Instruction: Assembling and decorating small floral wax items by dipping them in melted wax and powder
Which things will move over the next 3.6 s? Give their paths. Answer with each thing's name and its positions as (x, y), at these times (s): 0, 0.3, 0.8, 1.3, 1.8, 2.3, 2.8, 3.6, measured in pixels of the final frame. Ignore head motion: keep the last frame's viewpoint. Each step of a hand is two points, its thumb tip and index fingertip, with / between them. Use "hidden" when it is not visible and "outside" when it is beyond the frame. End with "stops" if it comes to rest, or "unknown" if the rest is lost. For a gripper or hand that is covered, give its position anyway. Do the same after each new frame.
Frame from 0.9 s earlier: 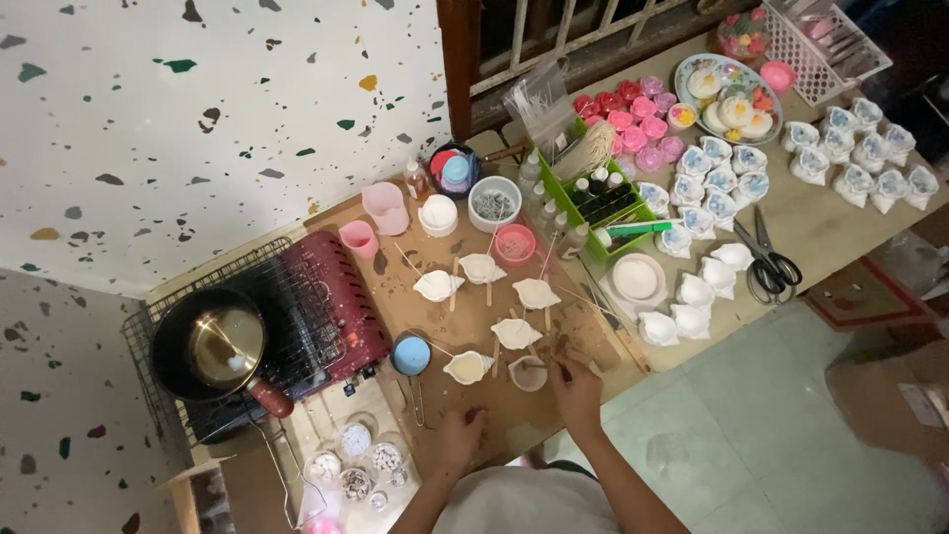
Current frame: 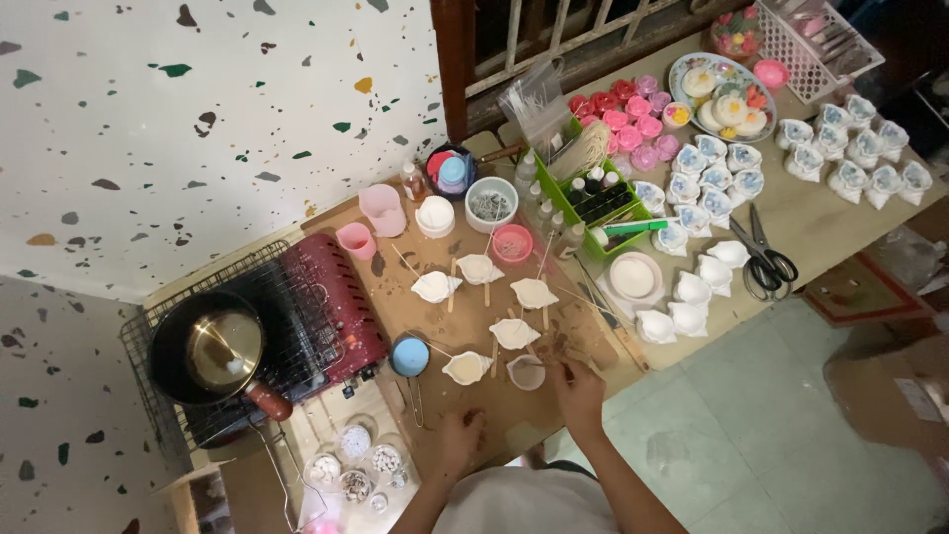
translucent plastic pouring cup: (526, 372) (526, 372) (526, 372) (526, 367) (535, 346) (579, 330) (575, 355) (584, 360)
small metal stirring spoon: (559, 360) (548, 369) (541, 376) (543, 370) (548, 347) (588, 326) (590, 349) (595, 361)
left hand: (481, 419)/(487, 415) (510, 422)/(509, 415) (548, 384)/(515, 339) (543, 379)/(523, 355) (547, 364)/(520, 333) (587, 364)/(570, 310) (599, 375)/(588, 319) (599, 378)/(595, 329)
right hand: (555, 367)/(559, 359) (561, 378)/(558, 360) (550, 384)/(549, 376) (554, 380)/(555, 367) (567, 348)/(565, 341) (616, 331)/(615, 319) (624, 361)/(620, 348) (628, 382)/(636, 365)

